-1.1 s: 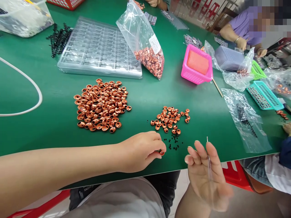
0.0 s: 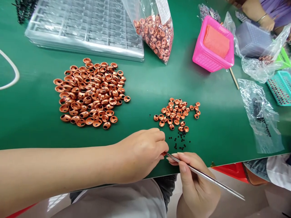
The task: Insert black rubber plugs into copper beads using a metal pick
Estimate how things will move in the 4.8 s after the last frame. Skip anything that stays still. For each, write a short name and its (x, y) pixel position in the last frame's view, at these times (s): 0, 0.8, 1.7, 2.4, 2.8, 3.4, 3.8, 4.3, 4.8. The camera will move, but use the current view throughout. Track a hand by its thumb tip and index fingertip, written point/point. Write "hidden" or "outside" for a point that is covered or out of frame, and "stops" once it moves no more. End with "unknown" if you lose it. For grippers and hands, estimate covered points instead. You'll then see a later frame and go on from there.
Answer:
metal tweezers: (206, 176) (203, 171) (203, 172) (216, 158) (200, 152) (220, 168) (233, 182) (231, 171) (213, 154)
copper bead: (156, 117) (156, 117) (156, 117) (156, 117) (156, 117) (157, 118) (158, 126) (159, 137) (160, 149)
left hand: (162, 153)/(164, 156) (162, 152)/(164, 155) (157, 155)/(159, 159) (159, 152)/(164, 157) unknown
right hand: (180, 165)/(179, 158) (179, 161)/(177, 155) (177, 156)/(172, 151) (203, 155)/(202, 143) (200, 156)/(203, 139) (209, 159)/(210, 150) (215, 171)/(219, 165) (212, 161)/(213, 157) (198, 148)/(201, 144)

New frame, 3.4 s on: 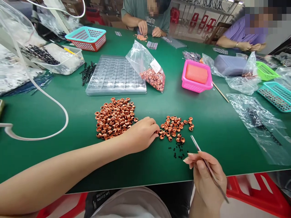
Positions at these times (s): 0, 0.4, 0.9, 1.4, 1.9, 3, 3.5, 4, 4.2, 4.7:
metal tweezers: (209, 168) (214, 174) (215, 167) (201, 156) (204, 160) (206, 166) (204, 167) stops
copper bead: (157, 132) (158, 138) (160, 147) (161, 157) (162, 157) (168, 157) (168, 154) stops
left hand: (156, 133)/(158, 133) (158, 135)/(152, 137) (158, 136)/(153, 138) (160, 152)/(162, 155) (161, 164)/(163, 156) (166, 159)/(170, 159) (167, 157)/(171, 156) stops
right hand: (200, 162)/(200, 154) (202, 168)/(201, 161) (202, 162)/(199, 157) (190, 153)/(191, 148) (193, 155)/(193, 151) (192, 162)/(194, 160) (189, 164)/(191, 161) stops

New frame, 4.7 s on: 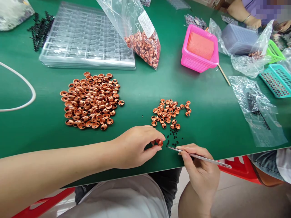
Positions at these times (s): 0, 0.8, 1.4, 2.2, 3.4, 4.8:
metal tweezers: (200, 157) (200, 166) (193, 168) (188, 173) (193, 175) (207, 171)
copper bead: (161, 143) (160, 144) (160, 143) (160, 143) (160, 147) (127, 124)
left hand: (159, 147)/(164, 144) (160, 146)/(163, 145) (160, 145)/(162, 145) (159, 143)/(162, 144) (159, 146)/(160, 150) (131, 125)/(136, 123)
right hand: (183, 154)/(186, 151) (181, 157)/(187, 156) (175, 157)/(177, 155) (172, 158)/(173, 158) (174, 160)/(175, 160) (187, 159)/(193, 159)

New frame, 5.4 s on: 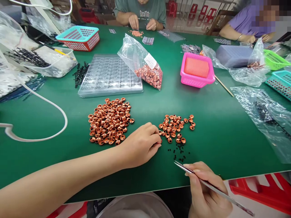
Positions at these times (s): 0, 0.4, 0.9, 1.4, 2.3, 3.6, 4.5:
metal tweezers: (214, 188) (214, 188) (213, 188) (213, 190) (208, 175) (212, 192) (200, 188)
copper bead: (160, 141) (161, 154) (162, 154) (162, 155) (167, 156) stops
left hand: (159, 144)/(159, 147) (159, 159)/(159, 157) (158, 158)/(163, 156) (161, 154)/(164, 156) (165, 158)/(169, 159) stops
right hand: (190, 175)/(196, 174) (190, 174)/(197, 174) (191, 175)/(197, 175) (191, 175)/(197, 175) (189, 168)/(191, 166) (188, 174)/(190, 174) (179, 171)/(180, 169)

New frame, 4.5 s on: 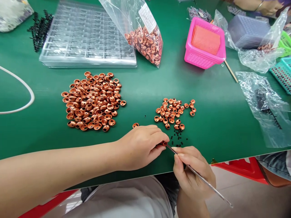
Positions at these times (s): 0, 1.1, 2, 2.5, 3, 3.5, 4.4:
metal tweezers: (199, 176) (199, 176) (193, 183) (198, 175) (203, 175) (202, 174) (205, 170)
right hand: (176, 157)/(179, 157) (176, 158)/(179, 158) (173, 162)/(173, 161) (175, 158)/(178, 158) (178, 158)/(183, 157) (178, 158)/(182, 157) (181, 157)/(188, 156)

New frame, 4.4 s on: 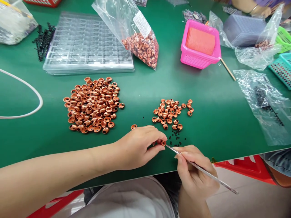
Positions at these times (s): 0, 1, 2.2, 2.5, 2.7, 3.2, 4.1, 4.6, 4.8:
metal tweezers: (201, 169) (199, 170) (199, 168) (200, 168) (200, 168) (200, 167) (207, 167) stops
copper bead: (163, 143) (163, 144) (162, 146) (163, 146) (162, 145) (163, 145) (143, 140) hidden hidden
left hand: (163, 146)/(166, 144) (162, 146)/(166, 145) (162, 145)/(165, 148) (163, 146)/(166, 147) (163, 146)/(165, 147) (162, 146)/(166, 146) (142, 139)/(147, 140) (146, 129)/(149, 121) (154, 125)/(154, 117)
right hand: (178, 157)/(184, 155) (176, 156)/(179, 154) (175, 156)/(178, 154) (176, 156)/(179, 154) (176, 156)/(180, 155) (177, 156)/(180, 154) (183, 157)/(191, 158) stops

